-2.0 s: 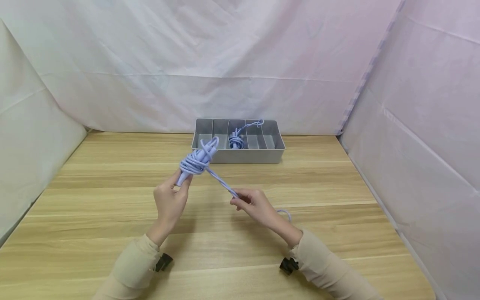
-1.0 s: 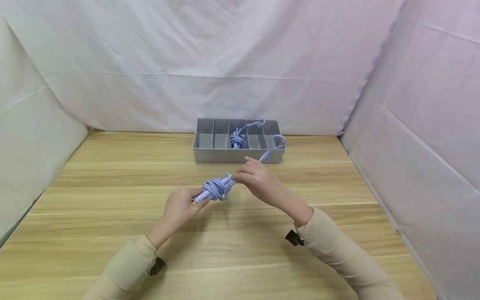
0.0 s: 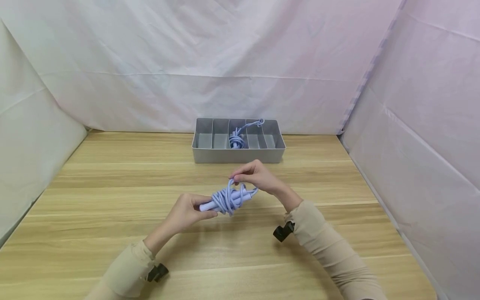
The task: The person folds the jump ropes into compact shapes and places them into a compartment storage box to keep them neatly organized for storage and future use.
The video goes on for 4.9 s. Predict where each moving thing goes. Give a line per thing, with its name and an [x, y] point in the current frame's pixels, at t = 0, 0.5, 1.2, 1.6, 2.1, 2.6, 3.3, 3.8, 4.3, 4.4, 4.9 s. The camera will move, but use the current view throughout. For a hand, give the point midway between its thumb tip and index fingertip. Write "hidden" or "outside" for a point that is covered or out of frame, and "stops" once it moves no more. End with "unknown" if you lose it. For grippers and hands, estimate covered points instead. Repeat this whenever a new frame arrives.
lavender jump rope: [227, 199] [226, 190] [214, 168] [210, 167] [215, 174] [222, 195] [227, 215] [227, 208] [227, 205] [227, 205] [226, 200]
left hand: [217, 210] [215, 202] [206, 184] [202, 182] [205, 187] [213, 204] [214, 223] [212, 220] stops
right hand: [232, 179] [236, 182] [225, 188] [223, 195] [233, 199] [232, 202] [232, 212] [233, 198] [239, 193] [240, 193] [239, 184]

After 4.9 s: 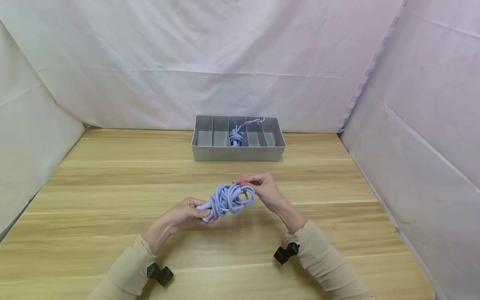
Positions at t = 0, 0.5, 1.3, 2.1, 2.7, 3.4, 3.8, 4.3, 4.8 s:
lavender jump rope: [227, 199] [224, 184] [223, 187] [223, 191] [223, 193] [223, 188] [224, 184] [224, 177] [223, 176]
left hand: [213, 215] [213, 201] [213, 204] [213, 208] [213, 208] [213, 205] [215, 201] [216, 194] [216, 194]
right hand: [239, 183] [242, 170] [240, 176] [242, 181] [242, 183] [239, 186] [241, 181] [238, 173] [236, 174]

